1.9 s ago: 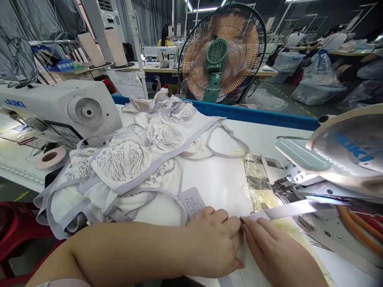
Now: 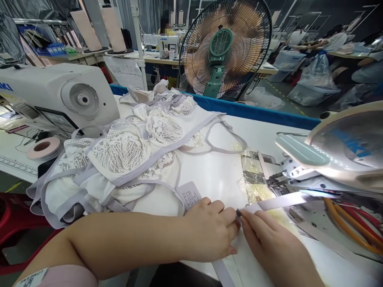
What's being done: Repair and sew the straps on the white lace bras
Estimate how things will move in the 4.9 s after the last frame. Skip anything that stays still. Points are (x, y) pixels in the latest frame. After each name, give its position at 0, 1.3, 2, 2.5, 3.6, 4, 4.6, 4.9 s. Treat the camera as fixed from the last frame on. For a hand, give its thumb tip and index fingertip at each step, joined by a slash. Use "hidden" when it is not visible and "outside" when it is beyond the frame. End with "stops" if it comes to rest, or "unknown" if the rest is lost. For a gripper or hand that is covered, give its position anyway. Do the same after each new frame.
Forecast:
white lace bra with lavender straps: (241, 261) (242, 262) (239, 265) (244, 268) (265, 274) (259, 265) outside outside
small metal razor blade: (239, 213) (248, 222) (239, 214) (259, 217) (276, 226) (282, 222) hidden hidden
left hand: (241, 253)/(236, 224) (241, 253)/(240, 221) (242, 256)/(240, 220) (238, 231)/(232, 213) (257, 224)/(256, 225) (253, 216)/(251, 218) (310, 277)/(289, 266) outside
right hand: (248, 219)/(241, 220) (258, 230)/(250, 226) (249, 220)/(241, 220) (268, 223)/(262, 230) (286, 234)/(272, 236) (292, 231)/(276, 226) (313, 253)/(295, 265) (308, 258)/(293, 261)

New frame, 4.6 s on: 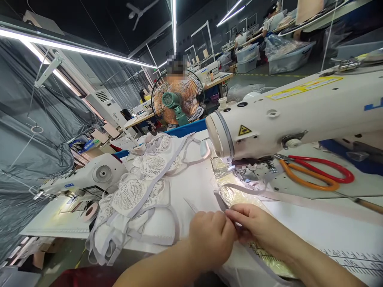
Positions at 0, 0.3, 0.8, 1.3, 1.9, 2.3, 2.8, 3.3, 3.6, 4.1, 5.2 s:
white lace bra with lavender straps: (244, 263) (248, 271) (235, 263) (232, 266) (225, 249) (224, 244) (218, 246) (215, 242) stops
awl with wooden handle: (369, 205) (369, 205) (369, 205) (369, 205) (369, 205) (369, 205) (288, 207) (235, 208) (226, 205) stops
left hand: (230, 226)/(228, 227) (229, 241)/(236, 238) (234, 234)/(224, 227) (229, 232)/(221, 223) (223, 209)/(217, 210) (213, 201)/(209, 202) (212, 204)/(209, 204) (213, 203)/(211, 204) (213, 203)/(212, 204) (213, 205)/(213, 207) (214, 207)/(212, 208)
right hand: (223, 209)/(230, 225) (226, 214)/(232, 223) (227, 212)/(235, 230) (225, 213)/(234, 227) (231, 204)/(232, 212) (241, 215)/(239, 221) unknown

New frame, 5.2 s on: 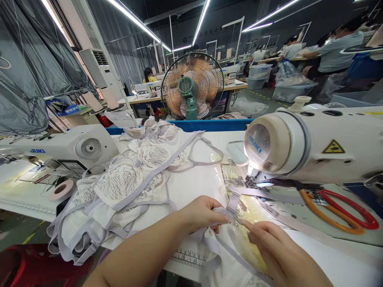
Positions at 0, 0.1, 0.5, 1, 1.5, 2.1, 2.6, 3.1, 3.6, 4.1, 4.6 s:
awl with wooden handle: (238, 221) (242, 219) (243, 226) (240, 222) (249, 220) (230, 213) (238, 226) (240, 224) (234, 218) hidden hidden
right hand: (256, 240)/(238, 222) (259, 245)/(241, 225) (259, 248)/(246, 237) (254, 242)/(239, 230) (252, 237)/(247, 230) (235, 222)/(243, 235) (249, 237)/(246, 237) (259, 242)/(242, 235) (257, 235)/(236, 223) unknown

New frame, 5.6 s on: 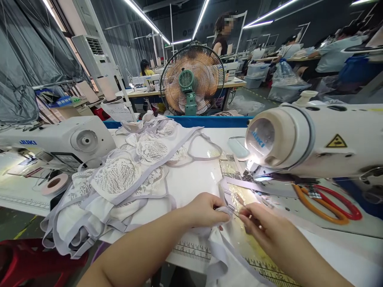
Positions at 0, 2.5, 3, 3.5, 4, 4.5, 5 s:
white lace bra with lavender straps: (227, 261) (226, 257) (226, 255) (226, 255) (228, 255) (227, 245) (228, 269)
awl with wooden handle: (238, 213) (238, 216) (234, 214) (239, 215) (248, 211) (250, 203) (260, 215)
left hand: (228, 220)/(226, 221) (231, 221)/(218, 218) (235, 219)/(229, 218) (238, 219)/(233, 218) (238, 219)/(234, 219) (232, 212)/(221, 201) (233, 243)/(220, 216)
right hand: (241, 214)/(247, 225) (252, 227)/(253, 238) (247, 225)/(234, 225) (247, 221)/(234, 225) (241, 213)/(230, 197) (236, 201)/(231, 200) (240, 210)/(236, 213)

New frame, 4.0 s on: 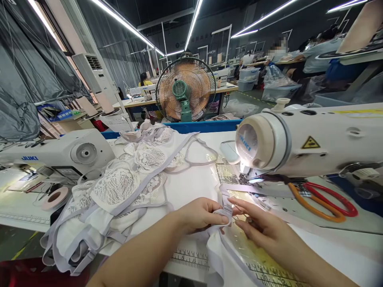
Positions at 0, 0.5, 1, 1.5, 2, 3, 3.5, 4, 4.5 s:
white lace bra with lavender straps: (226, 261) (226, 252) (230, 278) (241, 275) (247, 266) (243, 266) (244, 269) outside outside
small metal razor blade: hidden hidden hidden hidden hidden (257, 234) (257, 234) (257, 239) (221, 227)
awl with wooden handle: (244, 215) (246, 207) (256, 218) (249, 223) (257, 219) (331, 228) (381, 234) (381, 234) hidden
left hand: (234, 223)/(231, 224) (229, 217)/(219, 206) (234, 249)/(220, 222) (237, 222)/(221, 210) (239, 229)/(232, 229) (232, 224)/(229, 228) (227, 226)/(224, 228) (218, 238)/(216, 246) (224, 266)/(225, 246)
right hand: (237, 217)/(227, 202) (232, 206)/(228, 205) (237, 214)/(234, 217) (232, 222)/(226, 212) (241, 216)/(235, 208) unknown

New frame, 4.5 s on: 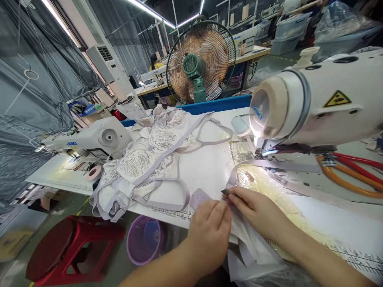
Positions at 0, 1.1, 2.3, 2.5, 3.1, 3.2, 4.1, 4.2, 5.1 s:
white lace bra with lavender straps: (251, 247) (240, 248) (252, 219) (248, 219) (245, 225) stops
small metal razor blade: (226, 193) (227, 204) (261, 187) (250, 188) (244, 189) (244, 187) (245, 189) (244, 189) (248, 188)
left hand: (227, 223)/(230, 209) (222, 210)/(217, 204) (247, 192)/(243, 192) (243, 193)/(242, 193) (238, 195)/(240, 196) (237, 194)/(239, 195) (235, 193)/(238, 195) (235, 193)/(238, 195) (238, 189)/(237, 191)
right hand: (228, 194)/(229, 204) (234, 210)/(237, 217) (264, 195)/(259, 196) (254, 198)/(252, 197) (249, 196)/(252, 206) stops

